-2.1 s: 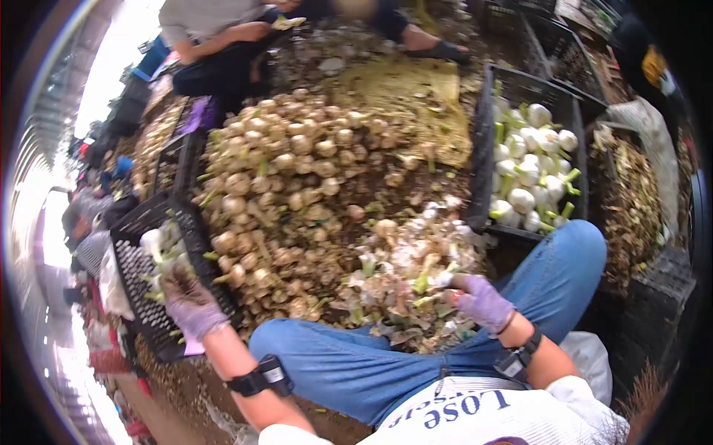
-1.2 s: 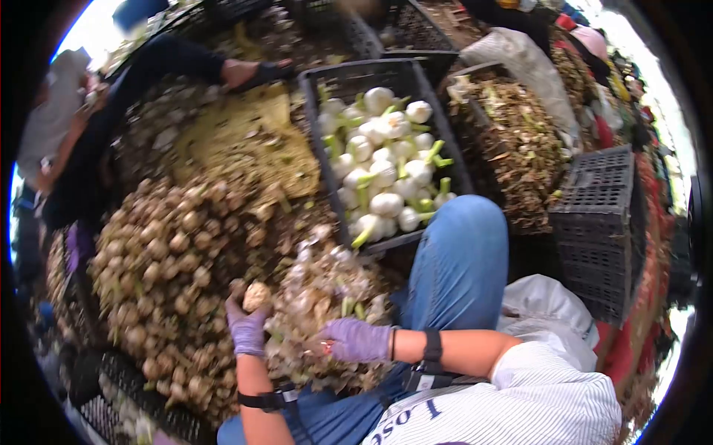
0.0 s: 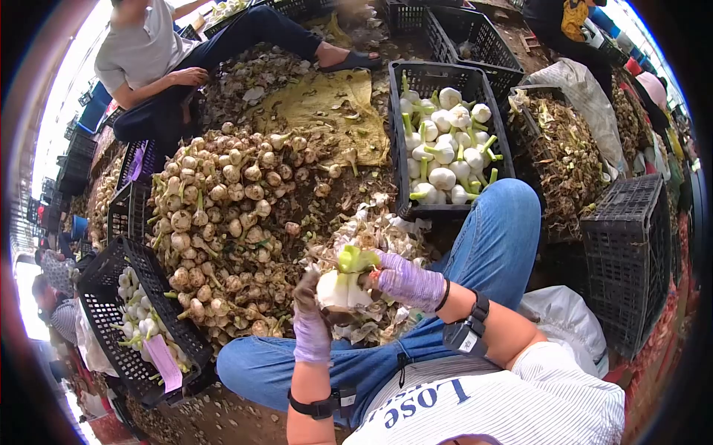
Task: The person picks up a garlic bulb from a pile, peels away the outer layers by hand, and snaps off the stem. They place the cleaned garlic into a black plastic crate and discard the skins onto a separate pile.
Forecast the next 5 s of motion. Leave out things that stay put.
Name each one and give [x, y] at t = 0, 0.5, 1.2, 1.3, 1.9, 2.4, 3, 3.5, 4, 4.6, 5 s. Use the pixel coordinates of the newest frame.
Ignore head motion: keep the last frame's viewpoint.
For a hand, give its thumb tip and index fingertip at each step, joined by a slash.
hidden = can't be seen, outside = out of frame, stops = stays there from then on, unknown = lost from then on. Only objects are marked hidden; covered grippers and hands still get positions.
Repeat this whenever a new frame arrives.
large garlic bulb: [339, 289] [328, 277] [286, 280] [297, 282] [315, 314] [405, 192] [471, 136] stops
pinkish garlic bulb: [292, 228] [292, 228] [292, 228] [292, 228] [292, 228] [292, 228] [298, 226] [321, 263] [330, 305] [331, 300] [334, 299]
small red-handled knife: [374, 275] [400, 240] [397, 241] [396, 241] [393, 242] [381, 249] [372, 254] [363, 267] [364, 297] [375, 291] [375, 291]
left hand: [302, 290]/[336, 278] [327, 301]/[318, 289] [269, 301]/[274, 278] [276, 304]/[282, 276] [282, 295]/[304, 283] [342, 233]/[336, 212] [307, 234]/[299, 224] [336, 282]/[307, 249] [354, 326]/[312, 294] [330, 319]/[321, 281] [334, 316]/[319, 278]
right hand: [360, 287]/[345, 275] [383, 251]/[362, 243] [382, 281]/[387, 218] [358, 298]/[344, 246] [367, 246]/[357, 245] [362, 278]/[364, 271] [360, 251]/[357, 252] [348, 260]/[339, 252] [346, 294]/[338, 290] [352, 287]/[342, 286] [354, 295]/[346, 290]

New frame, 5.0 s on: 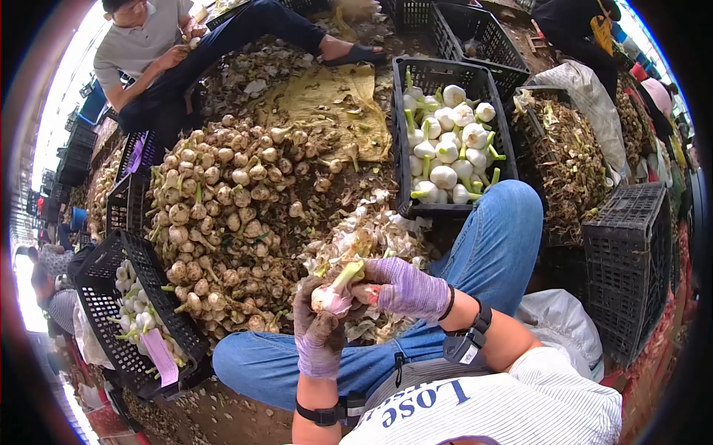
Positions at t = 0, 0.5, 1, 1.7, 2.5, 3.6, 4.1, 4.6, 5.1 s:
pinkish garlic bulb: [331, 299] [327, 301] [320, 294] [328, 305] [323, 289] [324, 292] [308, 290] hidden hidden
small red-handled knife: [373, 293] [364, 295] [359, 295] [362, 304] [413, 244] [361, 312] [364, 281] [366, 275] [367, 253]
left hand: [331, 318]/[316, 277] [317, 305]/[317, 277] [291, 287]/[320, 277] [294, 285]/[326, 284] [307, 314]/[295, 287] [300, 290]/[316, 279] [280, 299]/[284, 288] [159, 270]/[163, 261] [306, 206]/[294, 201]
right hand: [351, 296]/[344, 290] [349, 301]/[340, 285] [350, 300]/[339, 283] [351, 308]/[343, 282] [389, 245]/[379, 248] [339, 306]/[338, 277] [353, 281]/[352, 270] [352, 274]/[344, 267] [357, 245]/[358, 250]

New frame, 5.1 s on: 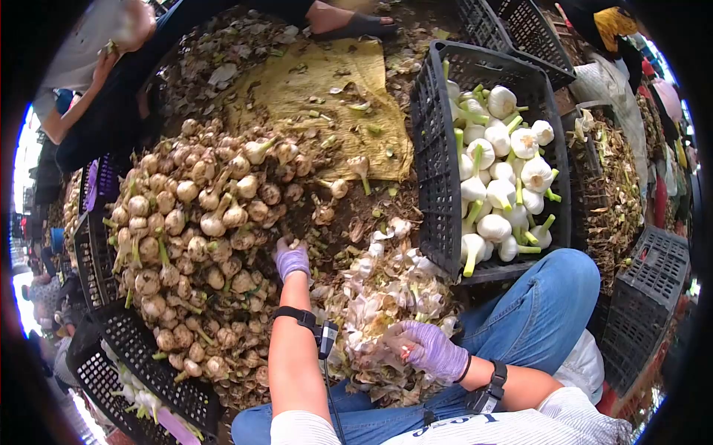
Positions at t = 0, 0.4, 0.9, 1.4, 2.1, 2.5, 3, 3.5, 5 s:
garlic bulb: [296, 244] [345, 314] outside outside outside outside outside [343, 408] hidden
garlic bulb: [339, 188] [339, 188] [339, 188] [339, 188] [339, 188] [339, 188] [339, 188] [339, 188] [373, 319]
small red-handled knife: [405, 353] [403, 362] outside outside [451, 437] [540, 437] outside [427, 430] [433, 348]
left hand: [304, 245]/[288, 237] [351, 328]/[322, 289] outside outside/[364, 432] outside/[369, 435] outside/[319, 440] outside/[356, 428] [317, 408]/[326, 390] [392, 325]/[362, 300]
right hand: [395, 349]/[392, 343] [390, 363]/[379, 338] outside outside outside/[394, 444] [529, 441]/[497, 438] outside [414, 437]/[401, 421] [422, 346]/[421, 327]

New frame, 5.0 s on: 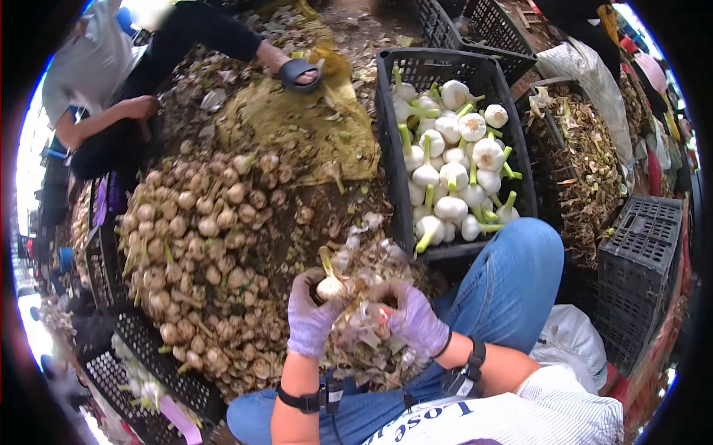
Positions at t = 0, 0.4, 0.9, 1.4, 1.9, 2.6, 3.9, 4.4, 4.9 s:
garlic bulb: [331, 289] outside outside outside outside outside hidden hidden hidden
garlic bulb: [304, 214] [304, 214] [304, 214] [304, 214] [304, 214] [304, 214] [304, 214] [298, 210] [322, 317]
small red-handled knife: [384, 314] [381, 394] [382, 419] [380, 426] [388, 386] [452, 392] [365, 359] [371, 307] [374, 326]
left hand: [348, 295]/[323, 274] [373, 407]/[329, 384] outside/[328, 411] [306, 438]/[329, 395] [315, 434]/[337, 404] [325, 439]/[311, 433] [142, 383]/[144, 370] [322, 222]/[309, 207] [347, 333]/[313, 293]
right hand: [371, 310]/[374, 296] [355, 399]/[347, 378] [355, 425]/[350, 410] [366, 434]/[352, 416] [374, 401]/[352, 395] [422, 396]/[405, 382] [348, 357]/[360, 332] [361, 303]/[358, 290] [356, 324]/[343, 304]

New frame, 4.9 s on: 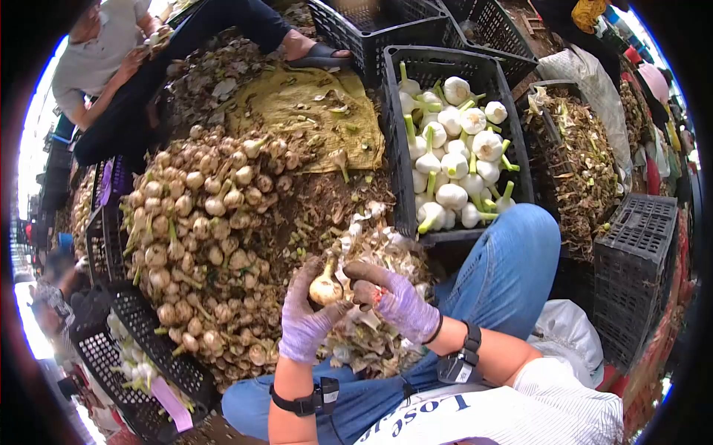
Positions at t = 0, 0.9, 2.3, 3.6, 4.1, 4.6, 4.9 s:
garlic bulb: [325, 289] [334, 390] [303, 367] [328, 349] [115, 361] hidden hidden
small red-handled knife: [378, 296] [372, 399] [391, 381] hidden [376, 320] [385, 276] [384, 295]
left hand: [350, 303]/[318, 265] [284, 373]/[356, 381] [283, 372]/[290, 354] [302, 351]/[308, 345] [136, 389]/[131, 371] [324, 176]/[312, 164] [333, 169]/[323, 158]
right hand: [361, 291]/[348, 275] [366, 401]/[352, 373] [386, 371]/[366, 350] [361, 362]/[347, 351] [365, 321]/[361, 314] [383, 275]/[376, 258] [376, 269]/[372, 257]

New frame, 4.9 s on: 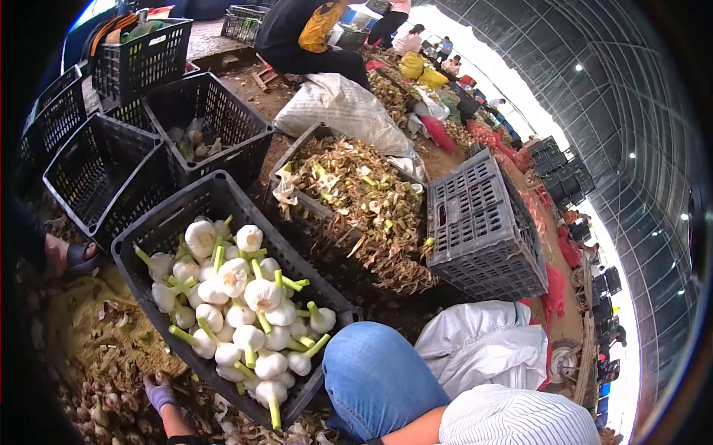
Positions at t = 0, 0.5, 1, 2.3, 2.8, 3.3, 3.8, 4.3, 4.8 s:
left hand: [163, 378]/[148, 371] outside unknown

